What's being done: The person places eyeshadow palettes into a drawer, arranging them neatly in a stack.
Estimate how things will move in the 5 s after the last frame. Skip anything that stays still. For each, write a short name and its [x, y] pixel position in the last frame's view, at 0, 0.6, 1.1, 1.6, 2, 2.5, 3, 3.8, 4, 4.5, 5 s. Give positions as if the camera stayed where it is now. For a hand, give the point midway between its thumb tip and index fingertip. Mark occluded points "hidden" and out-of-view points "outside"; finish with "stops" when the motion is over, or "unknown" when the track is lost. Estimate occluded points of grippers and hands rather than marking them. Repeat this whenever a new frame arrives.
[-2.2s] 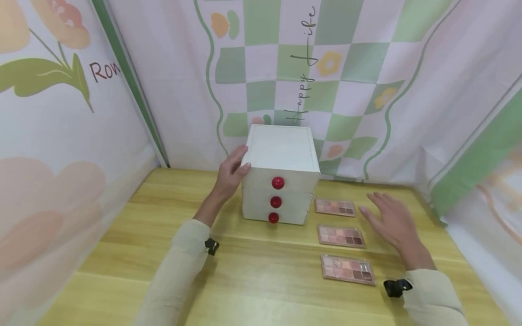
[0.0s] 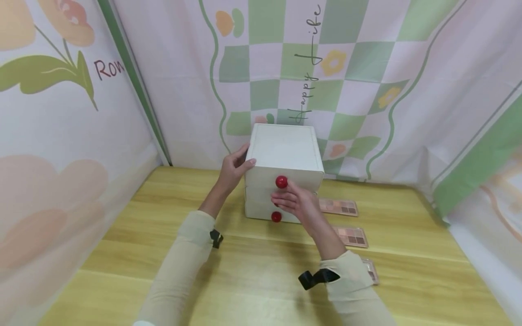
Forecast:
white drawer with red knob: [282, 179] [282, 179] [282, 180] [282, 180] [282, 180] [282, 184] [283, 187] [283, 191] [283, 193] [283, 196] [283, 201]
right hand: [293, 184] [287, 181] [287, 181] [286, 182] [286, 183] [286, 187] [287, 191] [287, 197] [287, 199] [287, 204] [286, 210]

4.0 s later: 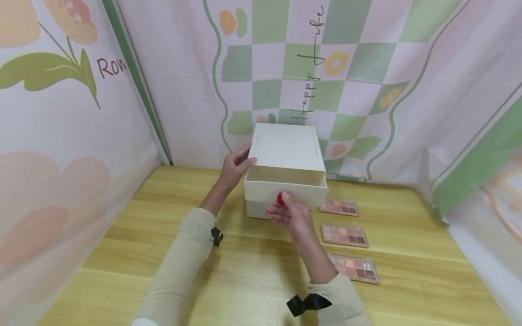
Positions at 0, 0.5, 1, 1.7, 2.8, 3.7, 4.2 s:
white drawer with red knob: [285, 192] [285, 195] [285, 200] [285, 209] [285, 213] stops
right hand: [289, 199] [289, 204] [288, 209] [288, 218] [294, 226] [339, 242] [375, 245]

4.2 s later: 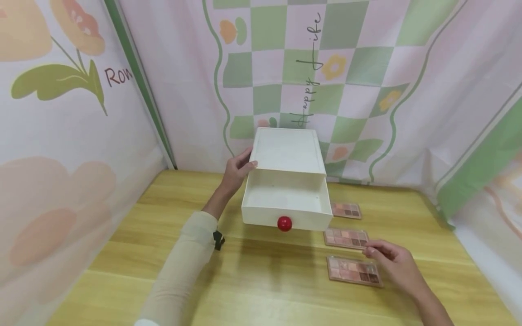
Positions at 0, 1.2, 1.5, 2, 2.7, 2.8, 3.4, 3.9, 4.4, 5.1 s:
pink eyeshadow palette: [355, 272] [355, 272] [355, 272] [356, 271] [356, 271] [356, 271] [356, 271] [359, 268] [364, 255] [373, 236]
right hand: [377, 248] [380, 257] [380, 260] [378, 271] [377, 274] [377, 274] [377, 274] [381, 271] [389, 258] [400, 238]

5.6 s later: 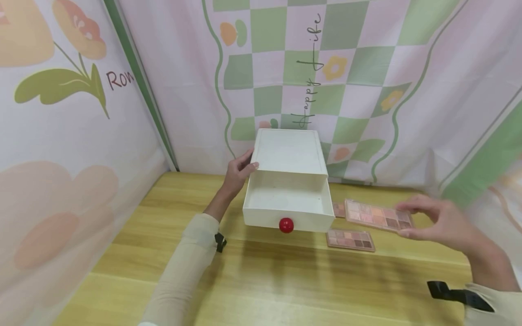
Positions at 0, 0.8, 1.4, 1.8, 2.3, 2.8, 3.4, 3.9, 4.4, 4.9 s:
pink eyeshadow palette: [379, 217] [357, 198] [323, 191] [303, 191] [292, 191] [279, 197] [276, 199] stops
right hand: [410, 222] [386, 202] [351, 195] [329, 193] [318, 193] [304, 199] [298, 201] [300, 200] [312, 194] [334, 192]

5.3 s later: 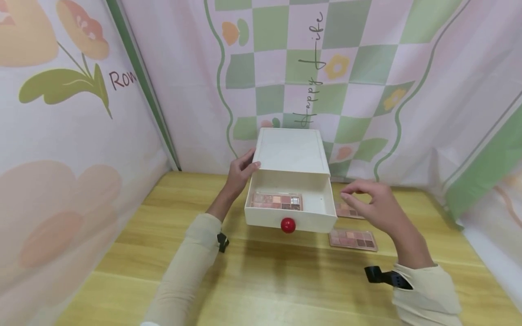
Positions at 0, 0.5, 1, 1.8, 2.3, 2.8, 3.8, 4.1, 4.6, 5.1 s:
pink eyeshadow palette: [353, 239] [353, 239] [353, 239] [353, 239] [351, 239] [351, 239] [352, 239] [351, 238] [356, 231] [362, 224]
right hand: [353, 196] [369, 201] [380, 213] [374, 228] [371, 237] [371, 241] [371, 243] [371, 241] [378, 235] [384, 230]

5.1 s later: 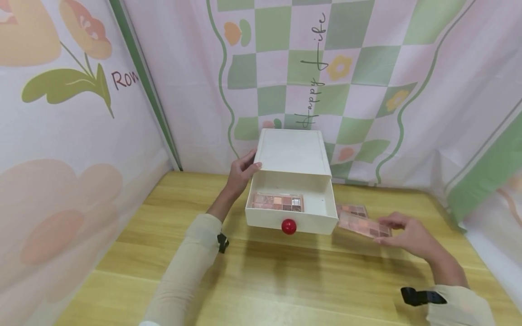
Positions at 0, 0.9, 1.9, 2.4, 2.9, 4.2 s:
pink eyeshadow palette: [365, 226] [369, 214] [364, 194] [345, 191] [323, 189] [286, 197]
right hand: [386, 231] [394, 216] [389, 197] [370, 194] [346, 192] [308, 200]

